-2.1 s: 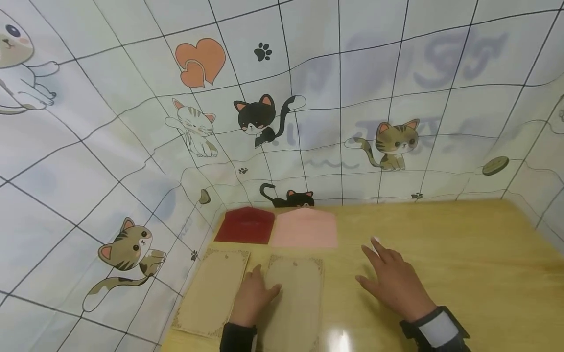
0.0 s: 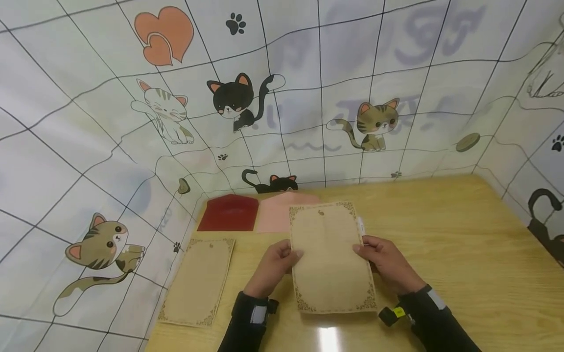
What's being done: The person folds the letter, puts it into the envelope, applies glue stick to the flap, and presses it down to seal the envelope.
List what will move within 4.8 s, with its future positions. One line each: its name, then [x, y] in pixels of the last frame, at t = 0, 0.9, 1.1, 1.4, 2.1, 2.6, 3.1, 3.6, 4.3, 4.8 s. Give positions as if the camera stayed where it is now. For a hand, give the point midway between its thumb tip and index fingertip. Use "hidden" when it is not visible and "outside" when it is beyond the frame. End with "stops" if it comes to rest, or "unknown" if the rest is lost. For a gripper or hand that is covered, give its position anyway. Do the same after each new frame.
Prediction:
beige letter paper with ornate border: [330, 257] [333, 268] [323, 271] [320, 270] [319, 264] [334, 285] [331, 281] [323, 270] [316, 276] [319, 276]
left hand: [306, 252] [307, 249] [317, 252] [309, 253] [303, 247] [327, 257] [317, 256] [322, 262] [305, 258] [305, 259]
right hand: [357, 249] [353, 240] [329, 248] [333, 255] [339, 250] [326, 259] [337, 249] [333, 260] [347, 267] [346, 265]

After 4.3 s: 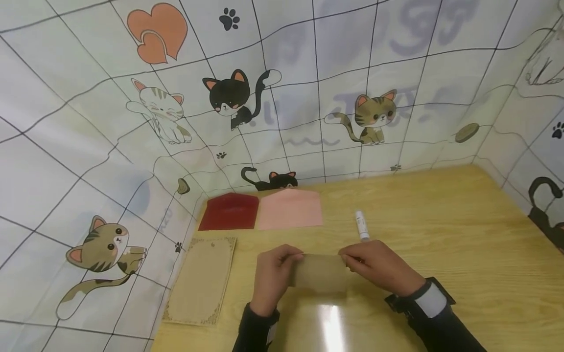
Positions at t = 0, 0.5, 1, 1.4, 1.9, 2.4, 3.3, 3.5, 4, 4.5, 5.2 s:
beige letter paper with ornate border: [319, 274] [322, 273] [324, 276] [329, 277] [332, 277] [332, 272] [319, 280] [319, 281] [298, 266] [348, 213] [327, 230]
pink envelope: [290, 209] [290, 209] [290, 209] [290, 209] [302, 237] [299, 245] [305, 249] [306, 249] [314, 250] [314, 249] [315, 241]
left hand: [307, 256] [308, 257] [312, 258] [294, 220] [294, 247] [297, 247] [291, 252] [288, 250] [299, 247] [305, 245] [306, 244]
right hand: [349, 264] [349, 261] [344, 256] [346, 271] [349, 271] [348, 266] [336, 275] [336, 277] [325, 267] [360, 226] [336, 240]

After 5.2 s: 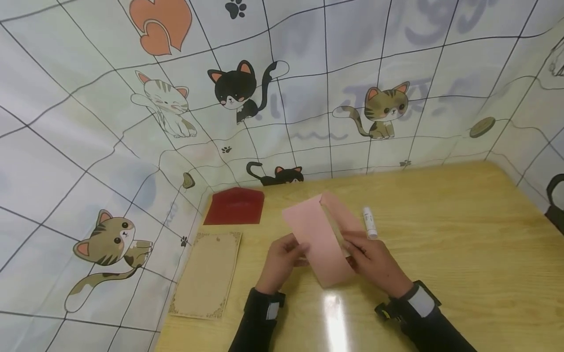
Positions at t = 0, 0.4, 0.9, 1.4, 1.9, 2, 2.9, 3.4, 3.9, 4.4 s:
pink envelope: [323, 240] [323, 238] [326, 241] [307, 223] [326, 231] [325, 232] [319, 238] [320, 239] stops
left hand: [313, 242] [313, 248] [316, 251] [308, 239] [292, 241] [290, 243] [290, 252] [299, 259] [305, 263] [307, 259]
right hand: [344, 238] [345, 238] [343, 249] [358, 227] [361, 238] [362, 238] [361, 240] [359, 245] [368, 231] [373, 221]

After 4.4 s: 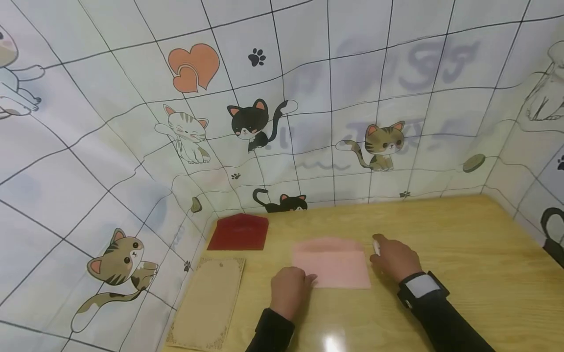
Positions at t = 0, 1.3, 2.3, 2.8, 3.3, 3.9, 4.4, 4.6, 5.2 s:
white glue stick: [377, 246] [345, 269] [347, 262] [320, 251] [315, 248] [327, 250] [325, 249] [330, 252] [329, 252]
left hand: [312, 282] [355, 274] [350, 268] [328, 252] [324, 246] [334, 251] stops
right hand: [376, 246] [352, 267] [354, 258] [385, 250] [377, 242] [345, 260] [344, 259] [341, 262] [339, 266]

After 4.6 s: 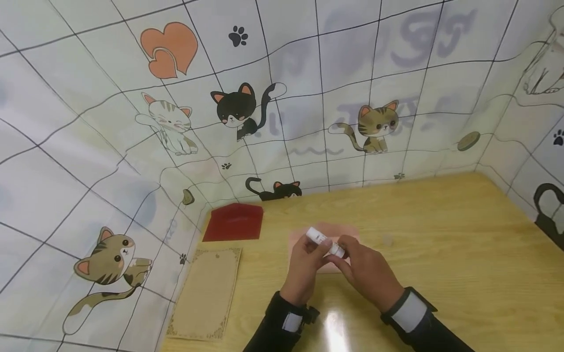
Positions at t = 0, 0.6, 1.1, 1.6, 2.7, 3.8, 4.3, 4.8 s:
white glue stick: [325, 242] [323, 244] [326, 245] [328, 243] [343, 241] [339, 231] [325, 231] [328, 232]
left hand: [333, 238] [332, 238] [334, 243] [336, 240] [331, 250] [317, 265] stops
right hand: [336, 251] [335, 255] [343, 248] [339, 252] [345, 241] [340, 236] [328, 236] [329, 238]

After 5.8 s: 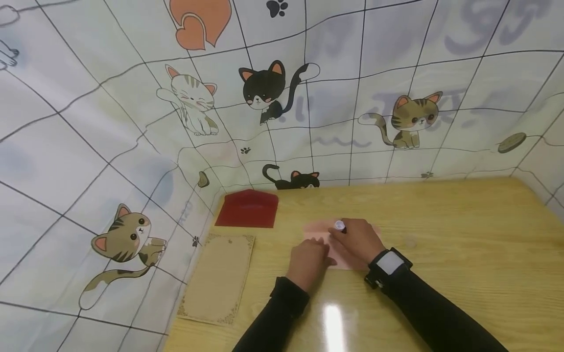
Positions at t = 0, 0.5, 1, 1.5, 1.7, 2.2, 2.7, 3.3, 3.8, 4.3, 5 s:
white glue stick: [338, 228] [365, 228] [337, 227] [369, 232] [365, 235] [352, 238] [345, 236] [345, 235] [354, 242] [352, 239] [349, 237]
left hand: [334, 260] [332, 260] [334, 261] [333, 262] [343, 254] [358, 234] [354, 235] [353, 234] [361, 238] [358, 236] [355, 233]
right hand: [340, 235] [365, 235] [339, 235] [368, 234] [373, 237] [365, 244] [356, 248] [358, 249] [366, 246] [367, 245] [363, 238]

